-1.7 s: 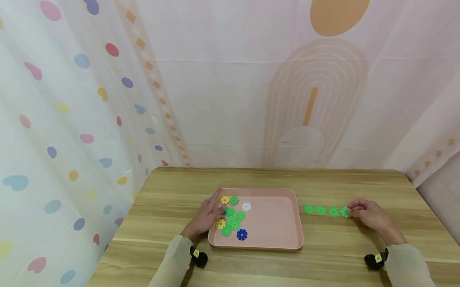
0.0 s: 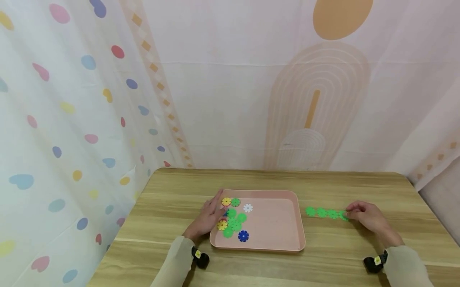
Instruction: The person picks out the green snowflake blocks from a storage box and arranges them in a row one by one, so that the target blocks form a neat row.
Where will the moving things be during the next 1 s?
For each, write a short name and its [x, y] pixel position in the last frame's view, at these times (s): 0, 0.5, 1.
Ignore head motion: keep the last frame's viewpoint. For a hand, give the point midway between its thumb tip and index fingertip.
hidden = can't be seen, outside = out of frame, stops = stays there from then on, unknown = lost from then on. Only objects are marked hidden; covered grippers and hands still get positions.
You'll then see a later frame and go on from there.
right hand: [333, 211] [312, 198] [272, 194]

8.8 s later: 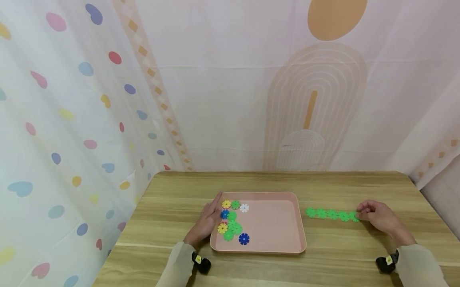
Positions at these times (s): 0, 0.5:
right hand: [344, 212] [327, 201]

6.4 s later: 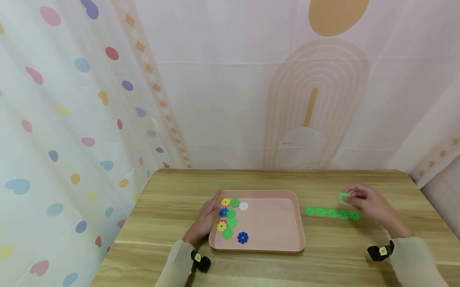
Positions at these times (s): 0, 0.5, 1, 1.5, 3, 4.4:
green snowflake block: [345, 197] [365, 208] [366, 214] stops
right hand: [330, 195] [350, 205] [353, 210] [353, 211] [336, 195] [247, 196]

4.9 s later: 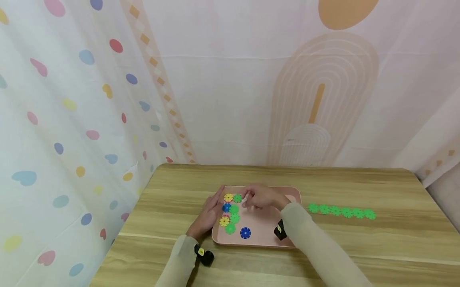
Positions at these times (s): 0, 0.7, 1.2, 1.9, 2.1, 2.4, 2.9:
green snowflake block: [234, 218] [234, 218] [236, 217] [236, 219] [236, 219] [238, 219] [245, 213]
right hand: [232, 202] [224, 216] [225, 217] [228, 215] [230, 214] [230, 214] [235, 209]

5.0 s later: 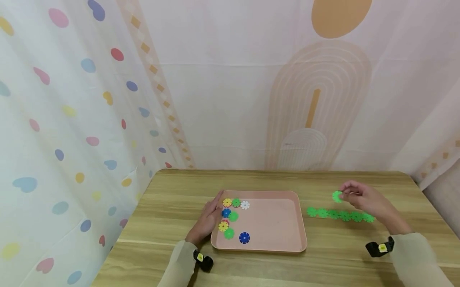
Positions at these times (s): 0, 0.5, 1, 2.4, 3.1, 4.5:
green snowflake block: [338, 196] [365, 203] [379, 211] [379, 215] stops
right hand: [328, 193] [355, 200] [367, 208] [369, 213] [370, 211] [266, 191]

